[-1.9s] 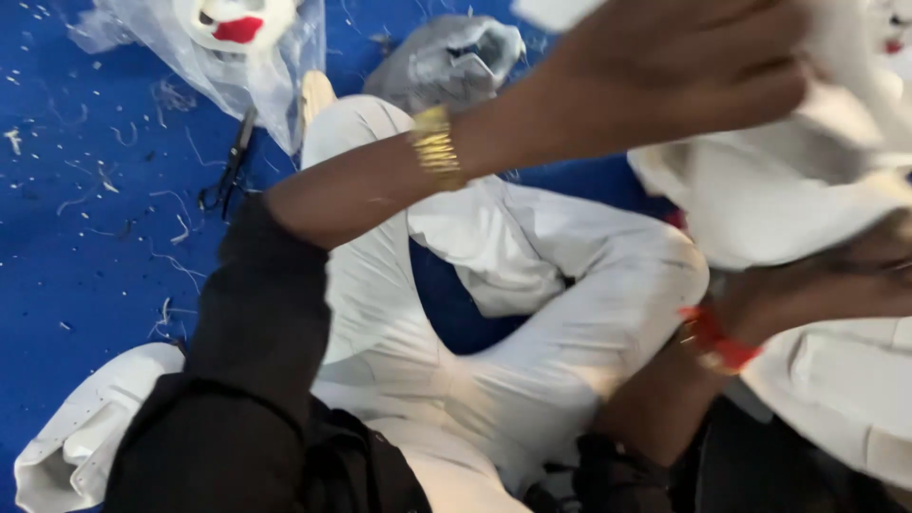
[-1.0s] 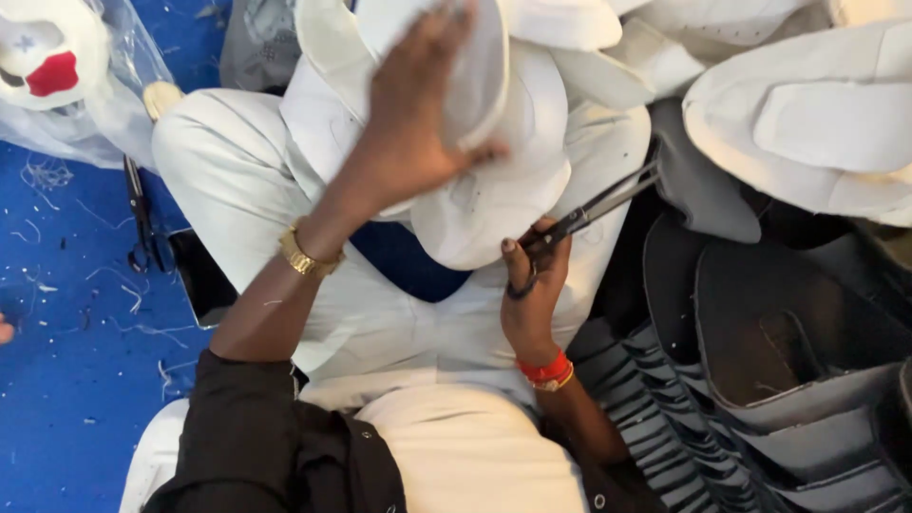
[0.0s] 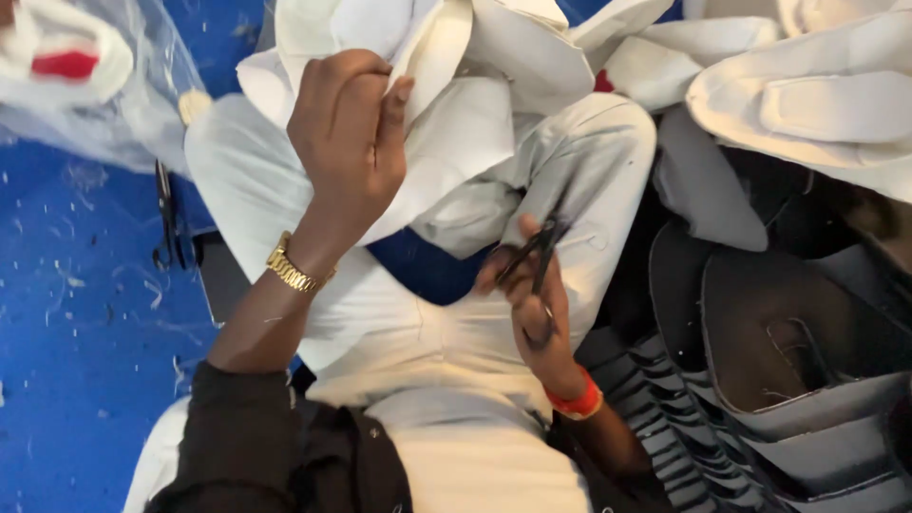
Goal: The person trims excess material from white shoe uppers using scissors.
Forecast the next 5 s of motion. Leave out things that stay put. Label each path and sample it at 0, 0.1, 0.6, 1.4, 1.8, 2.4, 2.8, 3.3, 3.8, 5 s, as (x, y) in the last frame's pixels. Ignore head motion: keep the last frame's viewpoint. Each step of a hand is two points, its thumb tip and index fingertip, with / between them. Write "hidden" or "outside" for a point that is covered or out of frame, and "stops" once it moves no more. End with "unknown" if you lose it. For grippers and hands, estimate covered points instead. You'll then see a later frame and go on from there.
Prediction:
black-handled scissors: (549, 238) (509, 251) (501, 219) (369, 248) (378, 245) (348, 256) (382, 295) (447, 256) (426, 198) hidden
white shoe upper: (413, 64) (430, 71) (428, 116) (241, 166) (210, 213) (161, 257) (191, 270) (360, 165) (317, 161) (217, 159)
bunch of white shoe uppers: (477, 93) (494, 78) (554, 108) (404, 78) (353, 88) (355, 92) (355, 92) (355, 92) (374, 62) (693, 116)
left hand: (408, 78)/(389, 90) (411, 98)/(395, 104) (462, 211)/(448, 211) (212, 313)/(172, 304) (20, 360)/(3, 327) outside outside/(4, 339) (220, 210)/(231, 204) (228, 244)/(238, 242) (119, 216)/(141, 152)
right hand: (533, 295)/(521, 246) (566, 336)/(498, 272) (571, 275)/(471, 235) (465, 260)/(353, 285) (425, 291)/(376, 277) (432, 261)/(339, 291) (377, 315)/(351, 297) (432, 250)/(435, 243) (426, 220)/(417, 156) unknown

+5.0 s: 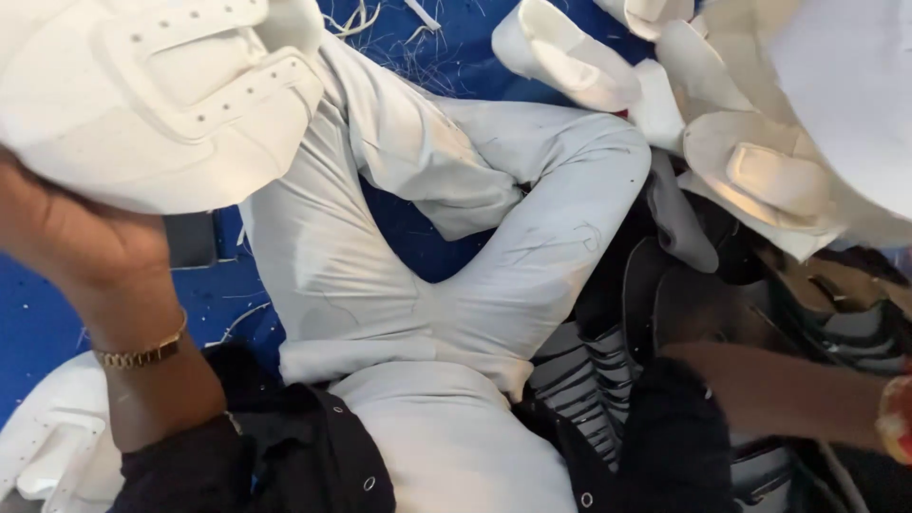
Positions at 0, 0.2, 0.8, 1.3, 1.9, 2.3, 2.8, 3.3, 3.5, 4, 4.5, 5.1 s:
black-handled scissors: hidden hidden (477, 122) (379, 198) (354, 225) (357, 229) (351, 219) (330, 221) (324, 214) (353, 205) (456, 166) (414, 198)
white shoe upper: (157, 93) (168, 96) (254, 153) (279, 114) (293, 114) (293, 115) (286, 121) (288, 110) (292, 109) (265, 120) (310, 135) (325, 150)
bunch of white shoe uppers: (671, 141) (693, 151) (530, 135) stops
left hand: outside/(35, 62) (26, 132)/(66, 63) (71, 140)/(72, 71) (184, 185)/(151, 191) (266, 153)/(253, 166) (252, 146)/(238, 153) (255, 138)/(217, 143) (228, 128)/(216, 145) (229, 129)/(220, 148) (231, 157)/(172, 146) (314, 235)/(321, 219) (321, 187)/(327, 155)

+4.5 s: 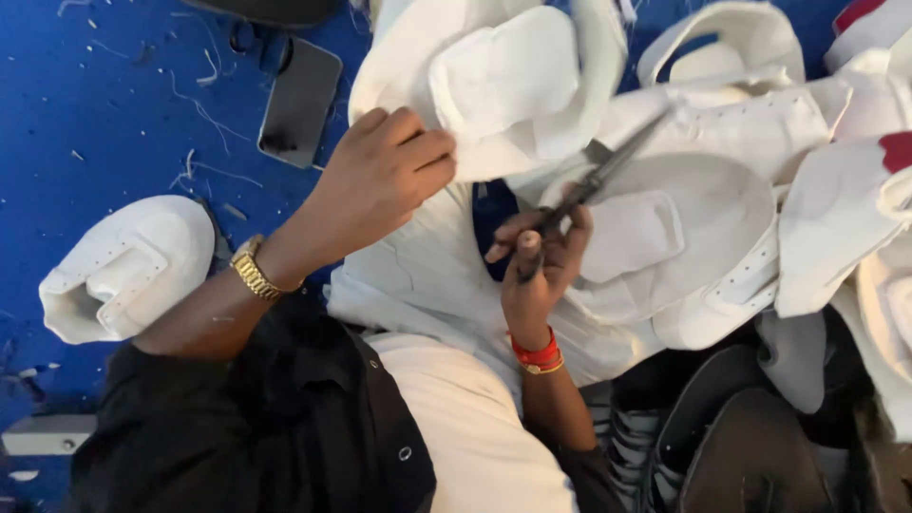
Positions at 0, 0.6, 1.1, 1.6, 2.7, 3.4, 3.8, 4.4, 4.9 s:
black-handled scissors: (587, 185) (528, 190) (513, 205) (471, 213) (464, 187) (456, 208) (508, 220) (492, 216) (497, 223)
white shoe upper: (492, 86) (490, 105) (495, 97) (504, 99) (503, 102) (499, 99) (499, 111) stops
left hand: (428, 175)/(445, 165) (457, 134)/(483, 109) (461, 133)/(468, 126) (460, 89)/(445, 89) (439, 85)/(425, 83) (404, 70)/(397, 41) (490, 105)/(482, 53) (480, 116)/(478, 111) (483, 123)/(485, 116)
right hand: (531, 234)/(565, 192) (504, 254)/(516, 194) (506, 269)/(503, 205) (507, 272)/(457, 220) (500, 250)/(450, 198) (450, 264)/(465, 208) (482, 278)/(511, 224) (525, 297)/(473, 231) (530, 300)/(479, 235)

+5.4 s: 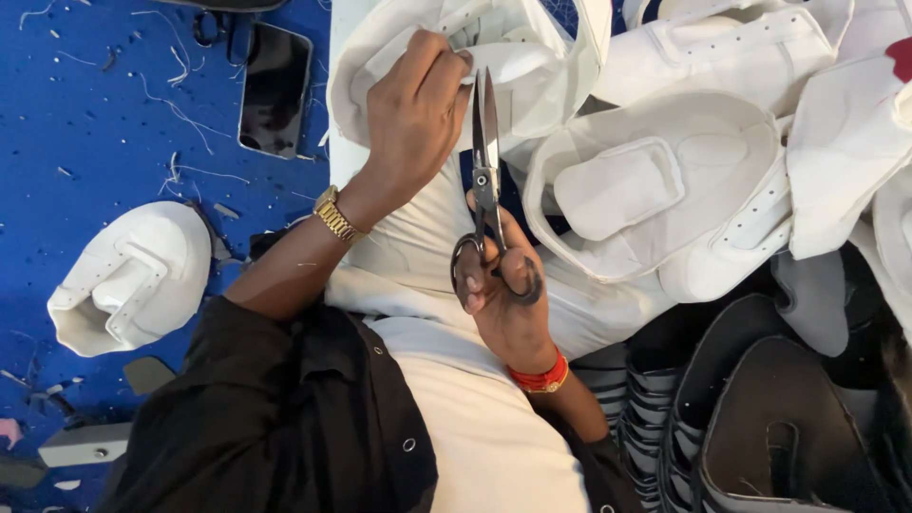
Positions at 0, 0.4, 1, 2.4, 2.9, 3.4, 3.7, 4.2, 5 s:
black-handled scissors: (484, 182) (510, 199) (474, 155) (578, 123) (572, 126) (574, 117) (576, 111) (505, 212) (465, 178)
white shoe upper: (477, 64) (475, 63) (472, 82) (451, 89) (451, 89) (454, 87) (465, 89) (472, 93) (477, 93)
left hand: (463, 79)/(461, 72) (459, 49)/(457, 32) (431, 28)/(445, 51) (443, 278)/(429, 267) (433, 221)/(461, 206) (437, 114)/(447, 94) (457, 89)/(464, 62) (427, 53)/(418, 50) (409, 48)/(394, 60)
right hand: (521, 260)/(470, 202) (557, 274)/(498, 200) (508, 233)/(469, 164) (543, 194)/(573, 138) (543, 184)/(564, 133) (540, 178)/(563, 128) (537, 180)/(569, 126) (483, 264)/(525, 199) (460, 232)/(480, 182)

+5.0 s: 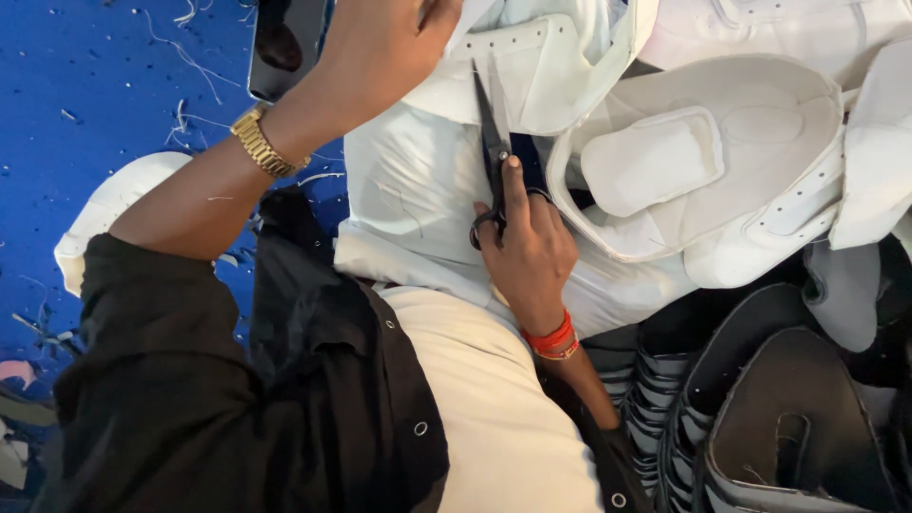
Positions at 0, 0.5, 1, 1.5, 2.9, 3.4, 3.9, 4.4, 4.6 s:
black-handled scissors: (497, 151) (518, 150) (509, 149) (500, 155) (521, 149) (508, 156) (495, 160) (495, 150) (501, 149)
white shoe upper: (520, 57) (524, 57) (529, 56) (527, 62) (526, 64) (520, 63) (525, 67) (525, 1) outside

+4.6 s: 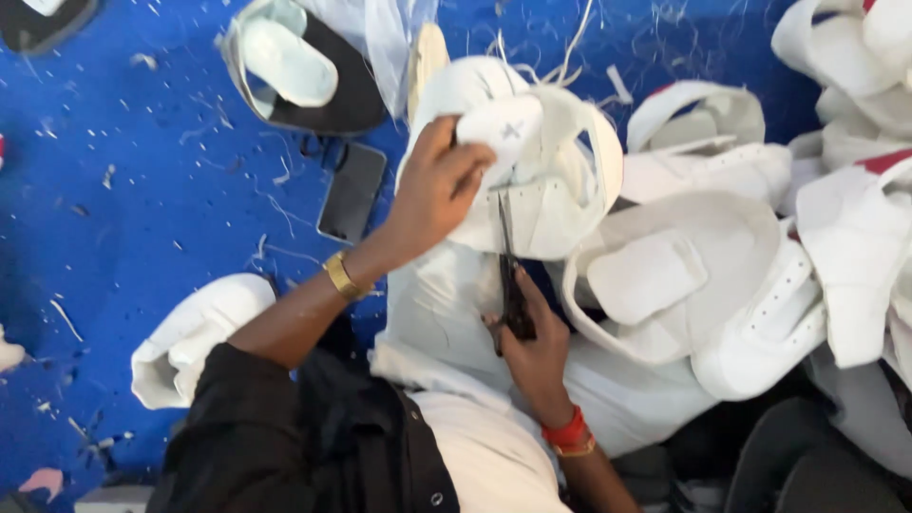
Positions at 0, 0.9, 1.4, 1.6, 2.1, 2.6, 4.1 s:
black-handled scissors: (509, 268) (540, 262) (537, 273) (523, 277) (507, 291) (505, 281) (496, 269)
white shoe upper: (516, 168) (518, 173) (522, 191) (518, 190) (517, 197) (519, 200) (520, 209)
left hand: (479, 175)/(488, 163) (492, 203)/(520, 184) (489, 201)/(495, 200) (487, 201)/(492, 198) (490, 188)/(493, 184) (488, 199)/(504, 181) (480, 176)/(478, 185)
right hand: (491, 319)/(523, 272) (516, 311)/(548, 271) (509, 323)/(546, 281) (503, 328)/(533, 284) (521, 340)/(510, 297) (518, 332)/(507, 289) (528, 320)/(499, 276)

